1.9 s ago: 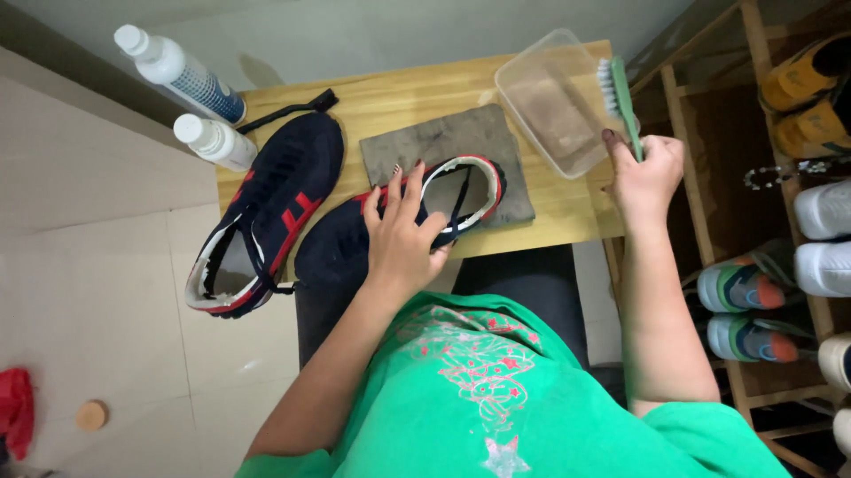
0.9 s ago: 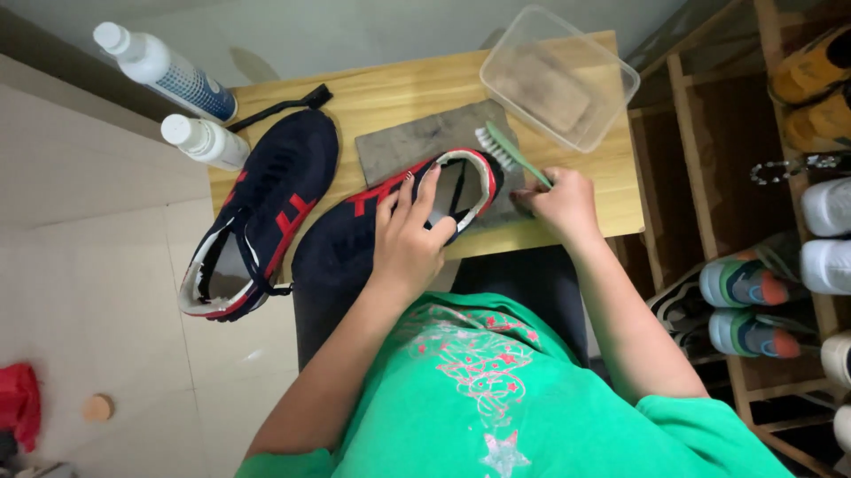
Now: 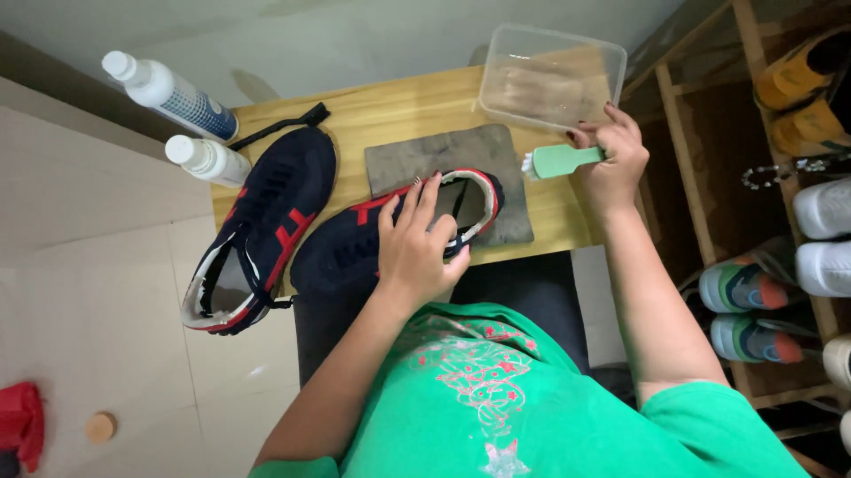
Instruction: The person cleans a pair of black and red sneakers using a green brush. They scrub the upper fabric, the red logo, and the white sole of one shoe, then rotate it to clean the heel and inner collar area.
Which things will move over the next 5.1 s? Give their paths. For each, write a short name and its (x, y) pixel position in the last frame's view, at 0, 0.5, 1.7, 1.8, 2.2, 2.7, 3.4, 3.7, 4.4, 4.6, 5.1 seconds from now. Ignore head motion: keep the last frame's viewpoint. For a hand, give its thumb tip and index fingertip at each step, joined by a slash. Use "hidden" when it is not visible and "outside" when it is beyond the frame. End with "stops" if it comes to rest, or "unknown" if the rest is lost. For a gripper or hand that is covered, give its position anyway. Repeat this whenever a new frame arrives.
green brush with white bristles: (569, 159) (573, 139) (514, 196) (521, 191) (515, 197) (521, 195) (518, 201) (523, 197) (525, 199) (521, 206) (523, 211)
clear plastic container: (552, 80) (558, 60) (558, 71) stops
left hand: (464, 245)/(446, 236) (468, 240)/(451, 224) (481, 194)/(478, 195) (481, 195)/(477, 196) (480, 196)/(477, 200) (480, 199)/(480, 207) stops
right hand: (571, 130)/(586, 150) (566, 113)/(578, 120) (530, 229)/(521, 199) (538, 220)/(529, 193) (527, 227)/(517, 201) (534, 221)/(529, 204) (533, 224)/(525, 212) (540, 225)/(534, 210) (539, 230)/(534, 216) (535, 231)/(529, 219) (536, 237)/(530, 224)

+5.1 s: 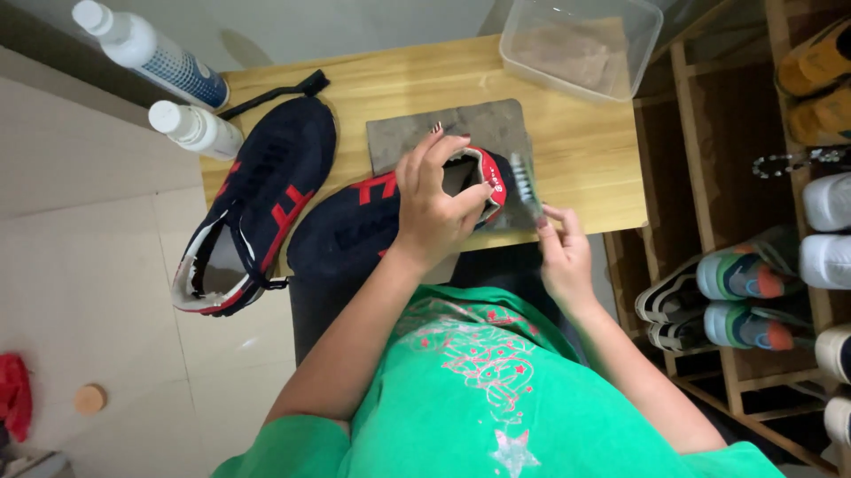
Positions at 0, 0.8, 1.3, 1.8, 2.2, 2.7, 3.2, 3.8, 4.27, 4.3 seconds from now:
green brush with white bristles: (532, 195) (524, 166) (526, 185) (526, 178) (533, 176) (529, 182) (537, 156) (530, 161) (529, 154) (534, 152)
left hand: (491, 183)/(485, 190) (490, 183)/(484, 190) (487, 179)/(484, 186) (484, 171)/(484, 178) (485, 171)/(484, 178) (485, 173)/(483, 178) (483, 174)/(483, 181) (494, 184)/(487, 190) (501, 198)/(495, 207) (500, 198)/(496, 209)
right hand: (544, 223)/(538, 208) (544, 194)/(537, 184) (543, 220)/(536, 203) (536, 213)/(527, 217) (536, 209)/(527, 222) (531, 215)/(520, 230) (554, 186)/(543, 194) (548, 176)/(541, 183) (552, 175)/(544, 176) (555, 173)/(547, 174)

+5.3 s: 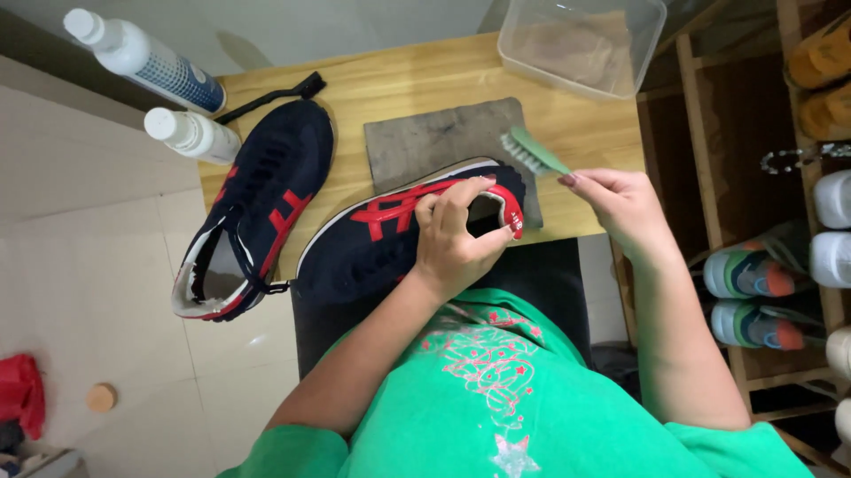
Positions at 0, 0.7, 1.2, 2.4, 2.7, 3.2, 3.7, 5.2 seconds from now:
green brush with white bristles: (544, 157) (554, 155) (545, 162) (579, 103) (572, 134) (548, 168) (554, 185) (567, 155)
black and red sneaker: (402, 232) (402, 234) (395, 228) (391, 221) (415, 217) (420, 216) (420, 216) (412, 219)
gray folded cloth: (452, 151) (452, 151) (452, 151) (458, 153) (480, 147) (483, 146) (483, 146) (466, 153)
left hand: (511, 221)/(506, 230) (509, 224)/(507, 235) (494, 205)/(488, 206) (488, 187)/(483, 185) (516, 189)/(514, 185) (513, 200)/(509, 199) (514, 198)/(512, 197) (376, 157)/(371, 151)
right hand: (568, 178)/(562, 174) (579, 177)/(570, 177) (565, 200)/(554, 207) (529, 173)/(561, 177) (553, 189)/(573, 193) (571, 200)/(561, 176) (570, 220)/(563, 196) (551, 201)/(563, 201)

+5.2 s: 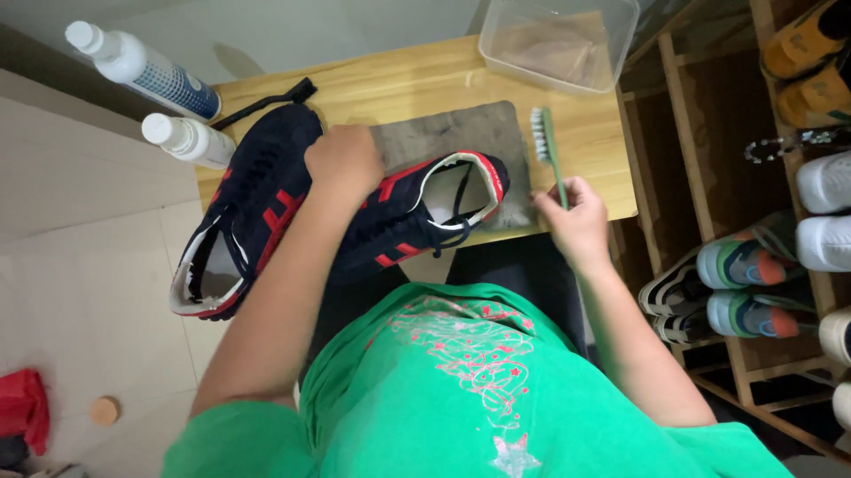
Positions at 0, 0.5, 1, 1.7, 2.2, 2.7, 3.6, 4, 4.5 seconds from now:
green brush with white bristles: (549, 150) (535, 165) (526, 157) (526, 163) (517, 183) (510, 186) (510, 192) (528, 167) (518, 158)
left hand: (364, 157)/(359, 152) (487, 159)/(488, 173) (468, 148)/(482, 158) (470, 148)/(483, 156) (483, 154)/(488, 163) (479, 164)/(492, 163) (483, 169)/(489, 167) (492, 177)/(498, 182) (485, 165)/(483, 165)
right hand: (536, 196)/(548, 195) (549, 199)/(545, 175) (541, 193)/(537, 169) (544, 199)/(538, 176) (527, 219)/(521, 194) (518, 222)/(513, 198) (528, 228)/(523, 206) (551, 196)/(542, 177) (549, 174)/(535, 166)

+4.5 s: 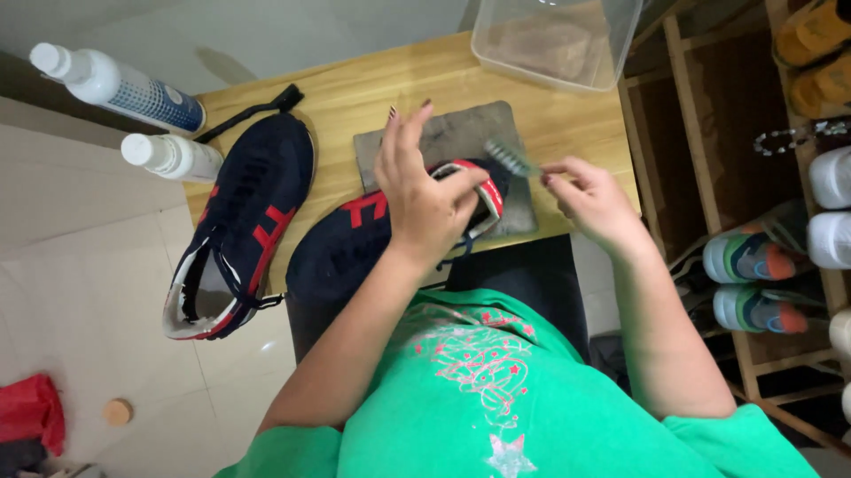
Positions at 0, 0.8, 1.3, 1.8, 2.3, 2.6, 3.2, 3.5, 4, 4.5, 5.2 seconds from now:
green brush with white bristles: (517, 163) (536, 171) (548, 157) (534, 173) (533, 162) (526, 175) (534, 176) (531, 171) (528, 170) (495, 169) (498, 166)
black and red sneaker: (387, 234) (398, 243) (397, 245) (399, 248) (398, 249) (400, 250) (398, 248) (384, 236) (384, 232) stops
left hand: (482, 176)/(480, 177) (505, 221)/(502, 225) (502, 219)/(503, 226) (505, 227)/(507, 234) (504, 227)/(506, 234) (505, 229)/(507, 236) (505, 226)/(504, 232) (466, 175)/(474, 172) (487, 185)/(460, 196) (464, 179)/(450, 178) (456, 178)/(451, 178)
right hand: (550, 180)/(536, 170) (559, 193)/(550, 176) (578, 185)/(572, 164) (559, 195)/(555, 181) (570, 163)/(573, 198) (564, 172)/(563, 202) (567, 173)/(577, 211) (575, 175)/(559, 209) (554, 197)/(540, 211) (519, 196)/(504, 200) (523, 194)/(511, 190)

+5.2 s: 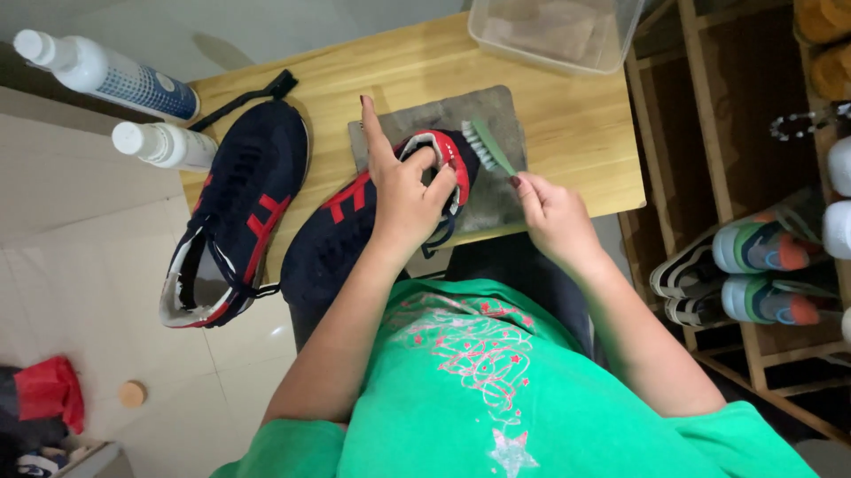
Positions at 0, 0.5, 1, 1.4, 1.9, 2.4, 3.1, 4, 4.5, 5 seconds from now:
green brush with white bristles: (495, 154) (493, 163) (491, 168) (503, 172) (506, 160) (478, 157) (482, 137) (473, 136) (488, 146) (495, 147)
black and red sneaker: (371, 220) (370, 220) (367, 222) (369, 224) (372, 223) (367, 212) (363, 203) (360, 201) (361, 222) (361, 219)
left hand: (449, 167)/(444, 167) (450, 168)/(441, 170) (455, 166)/(442, 171) (460, 164)/(447, 176) (464, 188)/(452, 186) (431, 154)/(418, 171) (413, 141)/(400, 157) (410, 139)/(401, 150) (451, 190)/(441, 185) (441, 172)/(465, 151)
right hand: (520, 183)/(508, 178) (511, 196)/(496, 206) (506, 205)/(495, 220) (512, 210)/(494, 226) (514, 199)/(496, 214) (497, 199)/(486, 205) (496, 181)/(489, 186) (489, 176)/(487, 181) (511, 179)/(500, 173) (524, 178)/(514, 168)

